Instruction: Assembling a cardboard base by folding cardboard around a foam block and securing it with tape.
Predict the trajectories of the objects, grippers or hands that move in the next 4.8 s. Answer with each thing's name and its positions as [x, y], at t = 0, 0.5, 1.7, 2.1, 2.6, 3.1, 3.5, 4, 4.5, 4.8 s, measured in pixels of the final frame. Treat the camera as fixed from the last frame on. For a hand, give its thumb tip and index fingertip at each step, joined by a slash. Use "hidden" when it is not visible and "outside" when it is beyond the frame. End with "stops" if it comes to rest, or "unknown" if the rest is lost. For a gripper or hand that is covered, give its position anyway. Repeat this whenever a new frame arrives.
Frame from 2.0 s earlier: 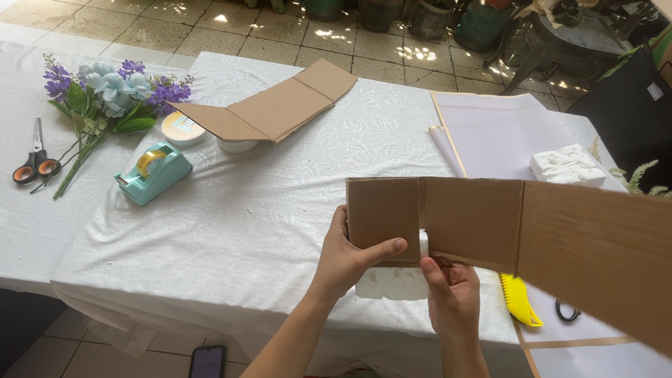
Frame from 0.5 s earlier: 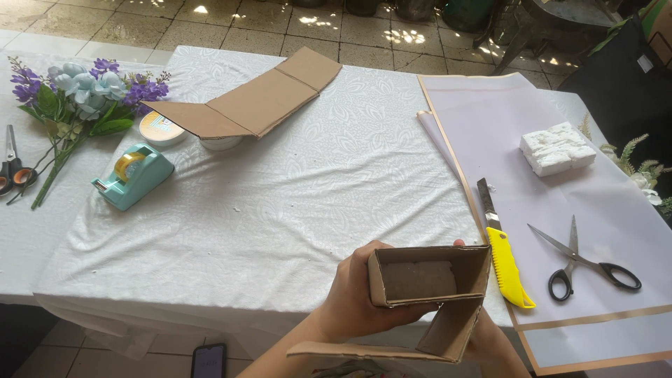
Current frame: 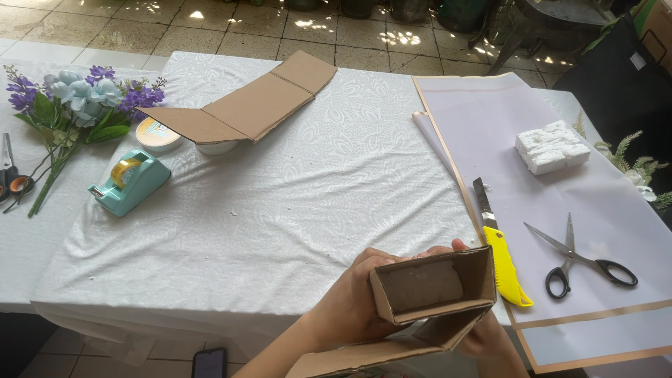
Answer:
folded cardboard strip: [433, 289] [422, 245] [415, 212] [390, 183] [399, 182] [397, 176] [385, 179] [386, 196] [388, 199] [389, 202]
white foam block: [422, 287] [413, 299] [371, 271] [355, 240] [361, 246] [362, 244] [356, 253] [362, 270] [360, 275] [363, 278]
black-handled scissors: [573, 257] [573, 257] [573, 257] [573, 257] [560, 270] [608, 314] [436, 305] [416, 260] [421, 262] [427, 260]
left hand: [416, 318]/[412, 270] [406, 285]/[384, 223] [389, 243]/[362, 208] [363, 209]/[334, 183] [368, 216]/[341, 185] [366, 213]/[339, 179] [358, 219]/[342, 181] [370, 238]/[338, 191] [369, 245]/[335, 195] [372, 248]/[338, 196]

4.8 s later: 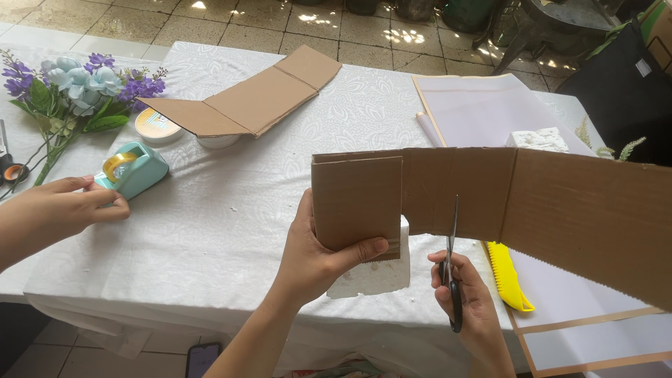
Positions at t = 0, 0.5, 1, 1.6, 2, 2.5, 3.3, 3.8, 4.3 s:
folded cardboard strip: [399, 200] [399, 202] [406, 215] [405, 223] [395, 204] [396, 194] [371, 167] [369, 167] [373, 176]
white foam block: [371, 275] [373, 281] [376, 292] [375, 295] [372, 272] [375, 264] [357, 221] [359, 222] [365, 233]
black-handled scissors: [450, 259] [450, 264] [455, 267] [454, 261] [450, 241] [456, 215] [573, 243] [552, 243] [551, 240]
left hand: [381, 245]/[346, 192] [383, 250]/[349, 192] [389, 267]/[359, 201] [388, 270]/[362, 215] [385, 244]/[357, 191] [394, 244]/[368, 196] [366, 195]/[351, 166] [363, 195]/[360, 169] [388, 206]/[367, 173]
right hand: [440, 289]/[431, 262] [432, 285]/[431, 261] [431, 287]/[428, 262] [427, 272]/[437, 288] [422, 247]/[422, 250] [424, 216]/[431, 234] [558, 275]/[586, 276] [594, 244]/[573, 244] [421, 177]/[398, 150]

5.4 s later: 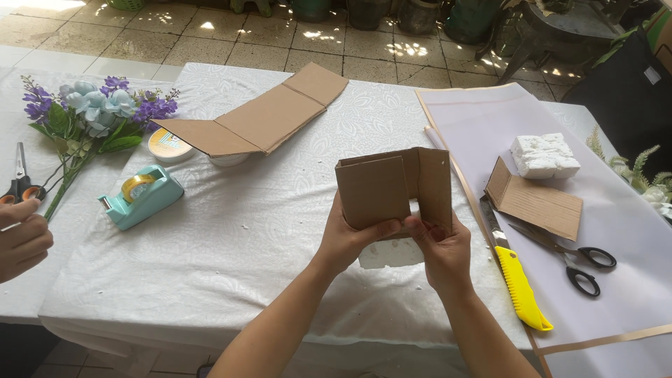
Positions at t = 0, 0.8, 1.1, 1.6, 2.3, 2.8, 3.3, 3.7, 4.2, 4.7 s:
folded cardboard strip: [392, 190] [378, 196] [385, 203] [413, 253] [424, 227] [402, 274] [400, 273] [396, 274] [395, 259] [388, 256]
white foam block: [391, 253] [384, 254] [385, 260] [406, 272] [435, 289] [455, 271] [423, 258] [403, 249] [421, 241] [405, 235]
left hand: [401, 230]/[375, 193] [403, 227]/[377, 184] [398, 244]/[376, 195] [405, 264]/[386, 226] [425, 274]/[378, 184] [373, 249]/[386, 229] [379, 241]/[384, 232] [383, 228]/[385, 213] [384, 231]/[366, 185] [384, 242]/[374, 222]
right hand: [413, 218]/[414, 205] [429, 228]/[419, 180] [424, 224]/[419, 185] [433, 263]/[437, 225] [449, 253]/[442, 223] [413, 264]/[403, 191] [432, 308]/[413, 262] [443, 312]/[403, 248] [429, 284]/[416, 237] [429, 289]/[397, 232]

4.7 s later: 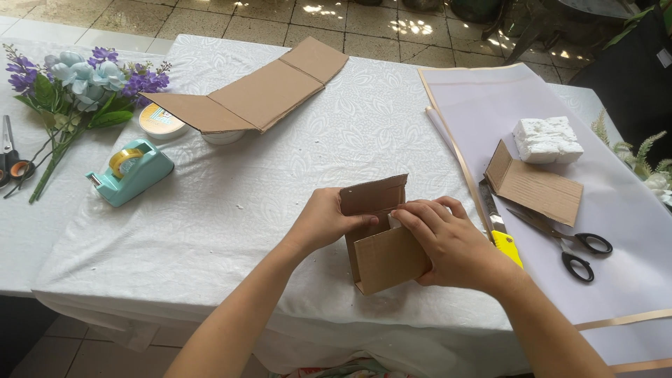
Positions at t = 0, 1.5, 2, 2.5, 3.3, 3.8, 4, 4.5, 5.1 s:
folded cardboard strip: [383, 239] [403, 196] [399, 194] [399, 195] [400, 185] [397, 184] [397, 183] [399, 184] [400, 189]
white foam block: [401, 218] [353, 206] [350, 165] stops
black-handled scissors: [562, 240] [541, 234] [558, 264] [429, 209] [442, 209] [443, 210] [443, 211] [443, 212] [443, 219]
left hand: [379, 225]/[370, 205] [389, 214]/[391, 159] [389, 211]/[393, 172] [374, 256]/[389, 180] [388, 206]/[392, 182] [386, 217]/[384, 193] [380, 212]/[383, 193] [389, 203]/[371, 198] [382, 204]/[386, 184]
right hand: [423, 273]/[393, 215] [543, 264]/[565, 232] [594, 279]/[556, 256] [451, 211]/[433, 212] [436, 216]/[431, 183] [407, 218]/[416, 206] [406, 215]/[417, 209] [428, 179]/[439, 171] [454, 221]/[449, 215]

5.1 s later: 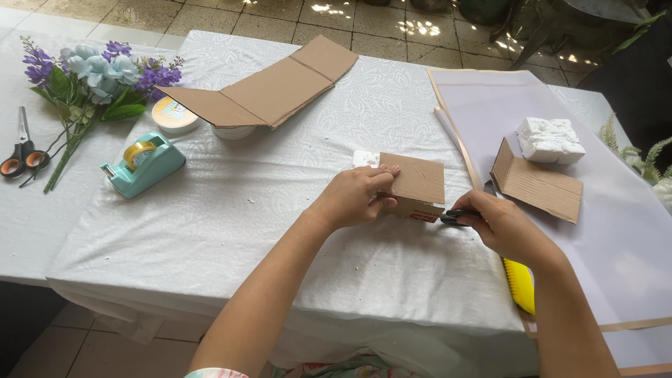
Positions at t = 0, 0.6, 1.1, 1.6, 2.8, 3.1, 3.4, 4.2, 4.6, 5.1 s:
white foam block: [365, 162] [365, 160] [365, 156] [362, 196] stops
black-handled scissors: [454, 217] [549, 233] [555, 237] stops
left hand: [392, 201]/[397, 181] [390, 201]/[390, 187] [388, 200]/[385, 196] [384, 201]/[397, 159] stops
right hand: [464, 219]/[459, 213] [565, 275]/[566, 255] [400, 195]/[404, 191] [398, 199]/[412, 181] [414, 202]/[432, 183] [426, 201]/[432, 191] [421, 201]/[434, 187] [408, 203]/[415, 191] [435, 193]/[434, 188] [433, 206]/[445, 183]

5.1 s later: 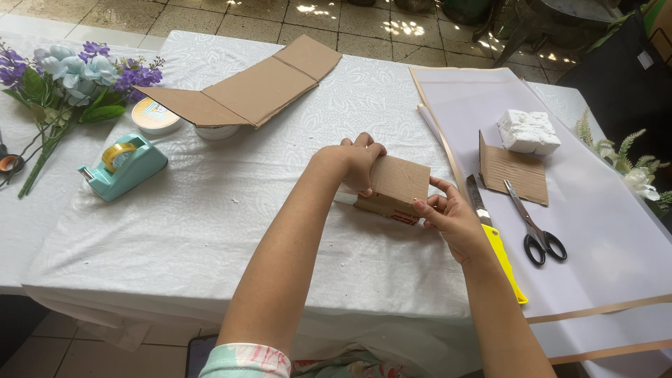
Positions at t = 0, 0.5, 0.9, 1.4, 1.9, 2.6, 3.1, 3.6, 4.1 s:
folded cardboard strip: [396, 189] [383, 186] [384, 196] [388, 186] [383, 177] [392, 183] stops
white foam block: [346, 194] [344, 198] [342, 205] [337, 195] [331, 199] [339, 201] stops
left hand: [370, 201]/[382, 154] [372, 201]/[381, 155] [369, 234]/[387, 150] [359, 220]/[378, 154] [361, 214]/[370, 152] [368, 224]/[375, 158] [363, 226]/[374, 157] [381, 215]/[376, 157] [376, 208]/[376, 157]
right hand: [417, 202]/[428, 180] [376, 219]/[384, 154] [371, 224]/[381, 165] [394, 222]/[404, 157] [405, 208]/[401, 204] [402, 212]/[402, 211] [412, 215]/[421, 192] [401, 201]/[414, 180] [373, 215]/[370, 201]

